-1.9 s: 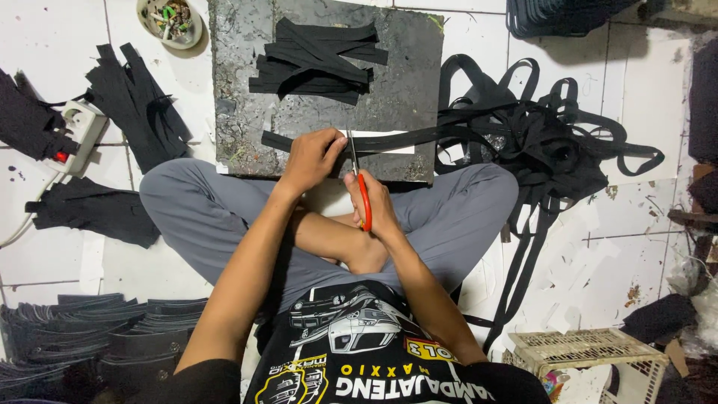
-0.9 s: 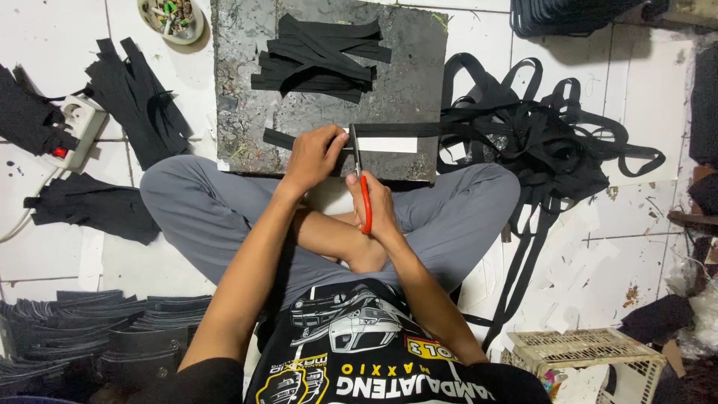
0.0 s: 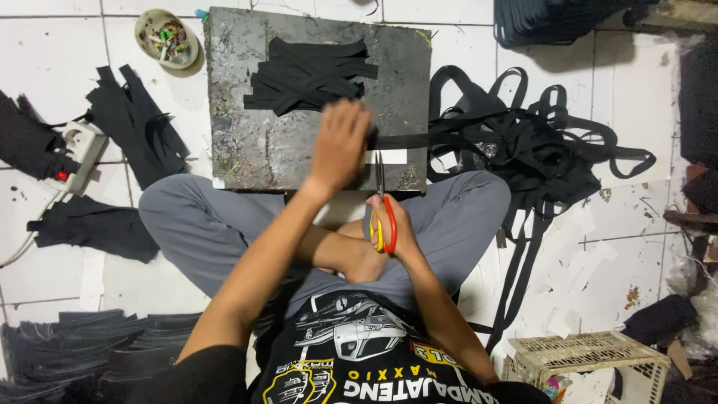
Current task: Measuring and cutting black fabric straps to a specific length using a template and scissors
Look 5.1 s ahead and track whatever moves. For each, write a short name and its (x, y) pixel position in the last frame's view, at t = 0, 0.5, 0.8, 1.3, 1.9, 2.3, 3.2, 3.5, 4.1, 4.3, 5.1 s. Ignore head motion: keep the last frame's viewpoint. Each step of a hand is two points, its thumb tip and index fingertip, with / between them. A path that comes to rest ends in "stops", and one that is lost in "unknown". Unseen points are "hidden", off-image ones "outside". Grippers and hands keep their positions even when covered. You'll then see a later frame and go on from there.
red and yellow scissors: (381, 204) (407, 200) (407, 199) (400, 201) (405, 202) (403, 201) (404, 199) (401, 200) (361, 196) (356, 192) (354, 191)
long tangled black strap: (442, 139) (435, 142) (433, 145) (432, 148) (430, 150) (431, 150) (432, 149) (431, 146) stops
left hand: (365, 127)/(370, 111) (368, 176)/(365, 145) (356, 179)/(354, 149) (388, 184)/(389, 150) (392, 184)/(391, 149) (393, 183)/(392, 149) (393, 184)/(393, 149) (387, 173)/(383, 137) (339, 146)/(336, 155) (337, 149)/(336, 156) (335, 152)/(335, 157)
right hand: (378, 198)/(369, 204) (405, 190)/(394, 198) (400, 195)/(395, 201) (392, 200)/(389, 208) (396, 200)/(393, 211) (394, 198)/(391, 209) (395, 198)/(392, 204) (392, 200)/(391, 201) (352, 198)/(348, 199) (347, 192)/(344, 194) (346, 186)/(342, 199)

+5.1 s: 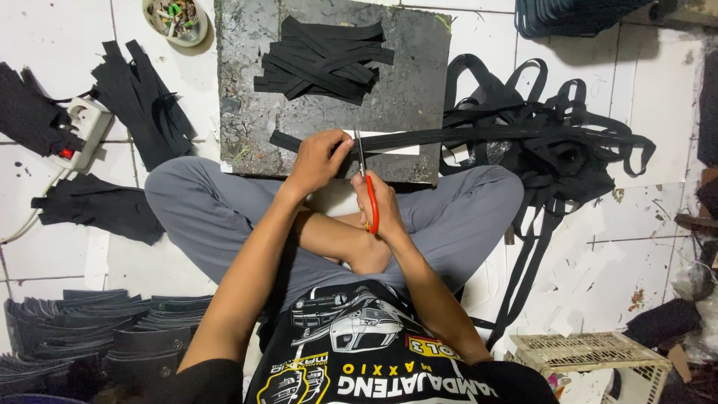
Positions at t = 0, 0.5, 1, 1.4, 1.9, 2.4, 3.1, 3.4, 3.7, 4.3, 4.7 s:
red and yellow scissors: (366, 182) (366, 189) (409, 201) (419, 194) (416, 197) (414, 197) (415, 196) (415, 194) (413, 193) (365, 190) (364, 185)
short black strap piece: hidden (312, 148) (329, 61) hidden hidden hidden hidden hidden hidden hidden hidden
left hand: (349, 142)/(348, 146) (348, 134)/(346, 142) (365, 73)/(363, 47) (400, 171)/(403, 143) (376, 175)/(381, 149) (400, 179)/(403, 145) (404, 181)/(408, 147) (404, 180)/(408, 145) (403, 174)/(405, 140) (350, 139)/(345, 144) (347, 144)/(345, 148)
right hand: (359, 177)/(354, 190) (361, 189)/(357, 200) (404, 192)/(393, 201) (417, 184)/(405, 193) (409, 195)/(401, 203) (407, 194)/(404, 214) (407, 194)/(404, 210) (406, 194)/(404, 208) (406, 192)/(402, 203) (359, 192)/(354, 198) (357, 182)/(351, 190)

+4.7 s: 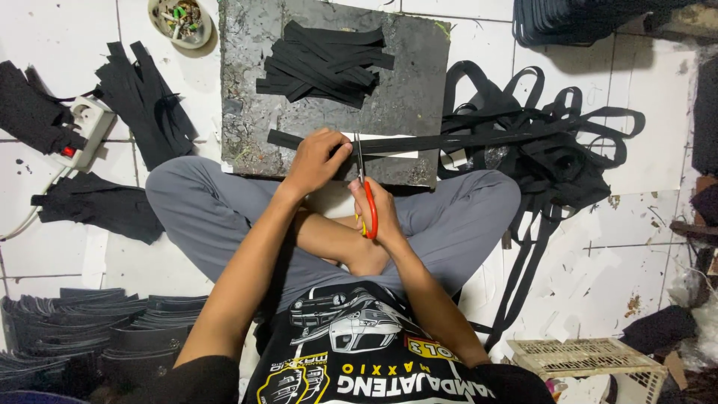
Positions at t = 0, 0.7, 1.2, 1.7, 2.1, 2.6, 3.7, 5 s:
red and yellow scissors: (363, 186) (363, 187) (394, 207) (417, 196) (410, 200) (423, 205) (411, 197) (419, 197)
short black strap piece: hidden (311, 146) (316, 79) hidden hidden hidden hidden hidden
left hand: (348, 146)/(345, 150) (349, 148)/(346, 151) (351, 86)/(343, 85) (398, 158)/(407, 130) (381, 177)/(382, 146) (363, 175)/(367, 147) (401, 178)/(409, 145) (408, 177)/(412, 144)
right hand: (357, 183)/(351, 192) (357, 184)/(356, 200) (387, 203)/(384, 217) (413, 186)/(405, 195) (403, 197)/(398, 209) (420, 195)/(409, 206) (403, 196)/(401, 205) (411, 195)/(407, 209)

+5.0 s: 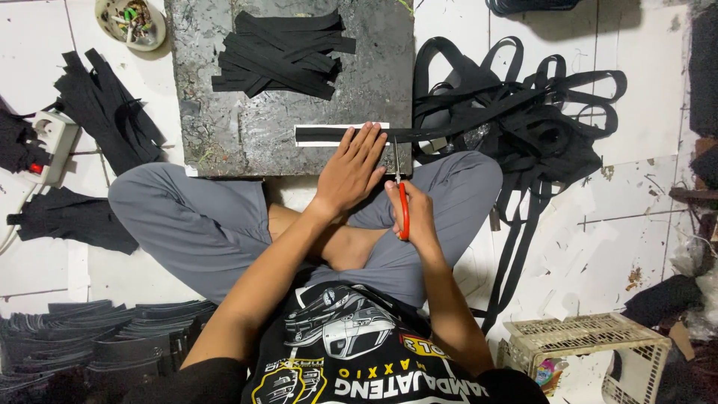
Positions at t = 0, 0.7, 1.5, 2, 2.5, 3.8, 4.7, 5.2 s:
red and yellow scissors: (399, 187) (397, 185) (365, 190) (346, 182) (344, 179) (400, 186) (403, 190) (396, 186)
long tangled black strap: (424, 134) (423, 133) (424, 120) (422, 119) (421, 119) (422, 120) (424, 133) (423, 133)
short black strap piece: hidden hidden hidden hidden (284, 146) (283, 94) stops
left hand: (386, 168)/(386, 132) (385, 168)/(386, 132) (349, 135)/(342, 132) (324, 142)/(320, 149) (322, 141)/(319, 149) (374, 161)/(372, 130) (336, 168)/(326, 132) (384, 176)/(380, 135)
right hand: (391, 186)/(389, 201) (388, 184)/(386, 199) (356, 194)/(355, 195) (337, 180)/(334, 189) (335, 178)/(335, 191) (391, 180)/(386, 195) (394, 185)/(388, 194) (385, 183)/(384, 196)

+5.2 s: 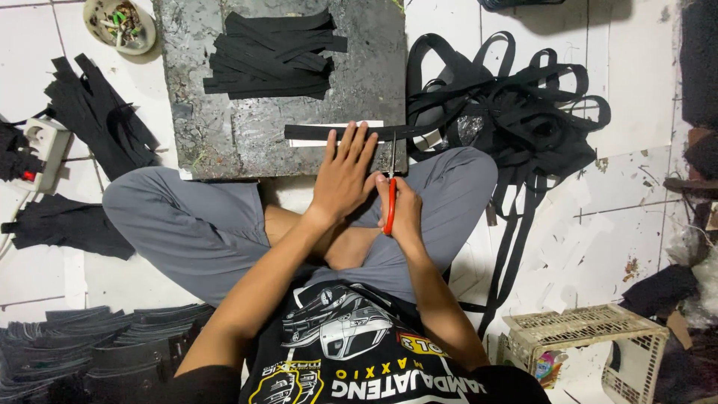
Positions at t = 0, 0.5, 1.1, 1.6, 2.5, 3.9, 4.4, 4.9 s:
red and yellow scissors: (393, 183) (395, 181) (398, 181) (398, 182) (388, 186) (327, 174) (326, 173) (332, 179)
long tangled black strap: (418, 130) (418, 131) (419, 131) (419, 133) (417, 123) (410, 115) stops
left hand: (381, 174)/(376, 133) (386, 173)/(380, 132) (388, 174)/(382, 133) (387, 173)/(382, 133) (371, 156)/(365, 121) (303, 135)/(300, 139) (303, 137)/(300, 141) (301, 131)/(300, 137)
right hand: (382, 181)/(381, 194) (384, 181)/(384, 189) (385, 180)/(385, 188) (386, 180)/(384, 190) (379, 185)/(377, 188) (318, 174)/(319, 186) (316, 172)/(321, 191) (323, 178)/(327, 191)

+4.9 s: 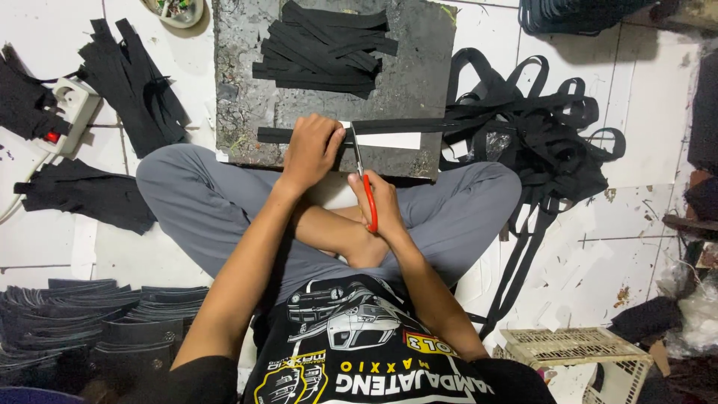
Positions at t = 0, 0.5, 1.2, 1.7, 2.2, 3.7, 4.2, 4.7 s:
red and yellow scissors: (363, 180) (422, 192) (414, 193) (425, 189) (421, 191) (426, 191) (420, 186) (385, 190)
short black strap piece: (303, 137) (321, 61) hidden hidden hidden hidden hidden hidden
left hand: (343, 129)/(340, 134) (358, 57)/(347, 58) (402, 176)/(404, 138) (383, 172)/(386, 137) (398, 171)/(395, 131) unknown
right hand: (356, 177)/(356, 190) (421, 179)/(408, 191) (408, 189)/(401, 198) (419, 183)/(410, 192) (414, 186)/(408, 204) (419, 184)/(412, 201) (411, 182)/(406, 194) (378, 189)/(373, 194)

